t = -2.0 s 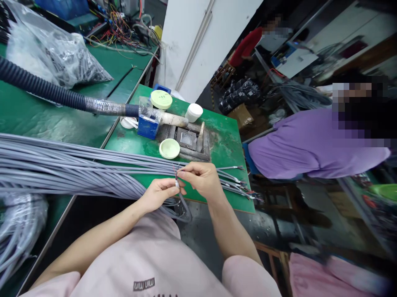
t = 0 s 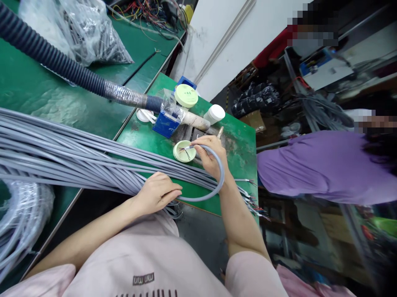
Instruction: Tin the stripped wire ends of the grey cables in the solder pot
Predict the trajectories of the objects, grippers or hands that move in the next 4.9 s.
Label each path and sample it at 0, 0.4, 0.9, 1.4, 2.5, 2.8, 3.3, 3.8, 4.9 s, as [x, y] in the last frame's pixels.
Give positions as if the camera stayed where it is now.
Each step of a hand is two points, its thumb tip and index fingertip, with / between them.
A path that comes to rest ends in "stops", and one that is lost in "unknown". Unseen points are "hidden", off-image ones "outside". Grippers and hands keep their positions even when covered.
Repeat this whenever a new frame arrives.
grey cable with stripped wire ends: [212, 195] [226, 179] [211, 170] [231, 188] [195, 251] [192, 253] [192, 246] [219, 190] hidden
left hand: [180, 193]/[183, 190] [180, 188]/[185, 183] [181, 182]/[187, 176] [186, 182]/[190, 179] [206, 207]/[201, 214] [206, 207]/[201, 214] [213, 216]/[209, 214] [200, 183]/[197, 181] [203, 198]/[200, 193]
right hand: [197, 145]/[192, 145] [228, 139]/[223, 138] [225, 135]/[220, 136] [235, 145]/[229, 143] [206, 214]/[199, 231] [206, 215]/[195, 228] [212, 221]/[203, 236] [200, 235]/[194, 242] [202, 220]/[191, 209]

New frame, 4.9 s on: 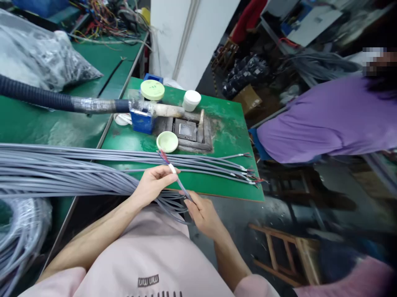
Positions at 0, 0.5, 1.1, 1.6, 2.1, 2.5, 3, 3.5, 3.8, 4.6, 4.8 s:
grey cable with stripped wire ends: [185, 191] [189, 226] [188, 218] [185, 199] [191, 197] [195, 192] [204, 185] [206, 183] [207, 183] [194, 192] [189, 200]
left hand: [179, 177]/[179, 174] [179, 178]/[178, 174] [181, 174]/[178, 177] [179, 173]/[178, 174] [174, 170]/[174, 167] [162, 179]/[164, 179] [157, 176]/[159, 175] [159, 176]/[161, 175] [158, 176]/[162, 175] [174, 168]/[172, 157] [173, 164]/[171, 159]
right hand: [188, 200]/[178, 193] [189, 192]/[181, 200] [182, 189]/[179, 181] [183, 172]/[182, 177] [173, 147]/[175, 154] [167, 141]/[171, 146] [182, 131]/[184, 135] [190, 129]/[192, 133] [190, 130]/[192, 133] [178, 153]/[189, 164] [172, 157]/[183, 170]

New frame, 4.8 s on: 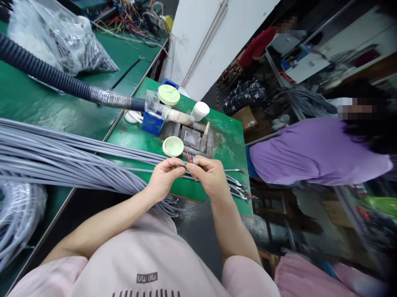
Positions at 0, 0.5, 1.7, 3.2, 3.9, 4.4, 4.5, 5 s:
grey cable with stripped wire ends: [197, 207] [191, 209] [192, 212] [231, 196] [214, 191] [230, 176] [226, 173] [215, 171]
left hand: [186, 170]/[183, 164] [184, 172]/[189, 174] [188, 187]/[191, 194] [167, 180]/[170, 176] [161, 176]/[164, 175] [162, 175]/[166, 173] [163, 174]/[167, 173] [164, 171]/[168, 170]
right hand: [185, 163]/[194, 177] [187, 183]/[188, 165] [175, 174]/[175, 172] [201, 137]/[195, 137] [181, 136]/[178, 138] [213, 124]/[207, 129] [213, 125]/[208, 129] [207, 126]/[202, 131]

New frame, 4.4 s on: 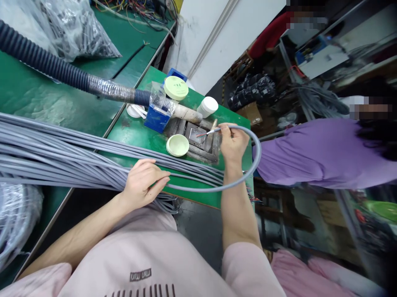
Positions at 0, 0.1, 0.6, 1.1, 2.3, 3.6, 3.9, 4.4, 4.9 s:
grey cable with stripped wire ends: [239, 181] [234, 178] [221, 174] [230, 233] [181, 214] [185, 213] [206, 243] [218, 204] [211, 180]
left hand: [167, 179]/[171, 177] [167, 179]/[172, 177] [169, 175]/[173, 174] [178, 177]/[182, 182] [181, 195]/[179, 207] [183, 190]/[182, 204] [197, 192]/[198, 188] [198, 202]/[196, 201] [194, 196]/[190, 196]
right hand: [224, 124]/[217, 128] [224, 124]/[217, 129] [216, 124]/[210, 129] [212, 168]/[207, 159] [178, 214]/[182, 223] [182, 209]/[186, 220] [213, 218]/[214, 232] [251, 212]/[238, 200] [200, 206]/[190, 204]

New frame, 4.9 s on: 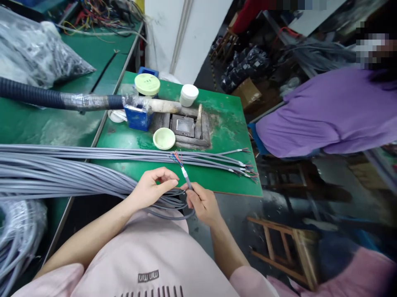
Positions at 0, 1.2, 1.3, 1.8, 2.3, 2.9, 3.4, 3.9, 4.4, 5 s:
grey cable with stripped wire ends: [188, 216] [183, 204] [184, 201] [184, 187] [183, 185] [192, 178] [195, 177] [194, 177] [181, 187] [177, 200]
left hand: [178, 182]/[177, 183] [176, 180]/[174, 183] [174, 177]/[172, 180] [161, 174]/[163, 172] [159, 176]/[163, 174] [159, 175]/[163, 174] [161, 176]/[164, 175] [161, 176]/[164, 175] [168, 161]/[168, 158] [172, 170]/[179, 170]
right hand: [188, 190]/[180, 191] [177, 178]/[168, 177] [175, 174]/[169, 176] [170, 135]/[179, 146] [160, 136]/[167, 144] [186, 121]/[189, 129] [188, 124]/[189, 130] [189, 124]/[191, 133] [169, 158]/[173, 169] [173, 175]/[172, 158]

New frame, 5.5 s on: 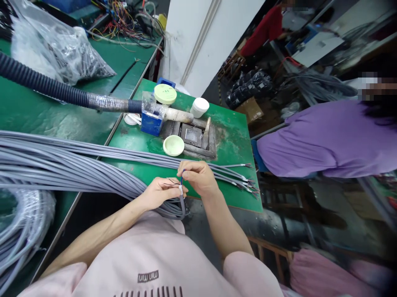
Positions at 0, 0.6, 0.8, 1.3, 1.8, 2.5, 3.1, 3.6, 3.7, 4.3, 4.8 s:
grey cable with stripped wire ends: [184, 208] [180, 202] [182, 202] [179, 198] [181, 206] [198, 207] [213, 192] [201, 178] [201, 178] [206, 208] [195, 204]
left hand: [184, 191]/[186, 192] [171, 173]/[174, 173] [174, 171]/[177, 171] [183, 180]/[183, 181] [172, 165]/[175, 164] [169, 199]/[176, 194] [164, 189]/[172, 185] [163, 184]/[171, 181] [163, 183]/[171, 180] [174, 174]/[180, 170] [184, 189]/[188, 193]
right hand: [181, 174]/[179, 175] [185, 180]/[178, 174] [187, 180]/[176, 175] [180, 163]/[182, 171] [181, 180]/[172, 176] [181, 143]/[178, 141] [207, 131]/[204, 128] [205, 128]/[203, 127] [204, 129]/[203, 127] [198, 168]/[195, 160] [183, 199]/[181, 195]

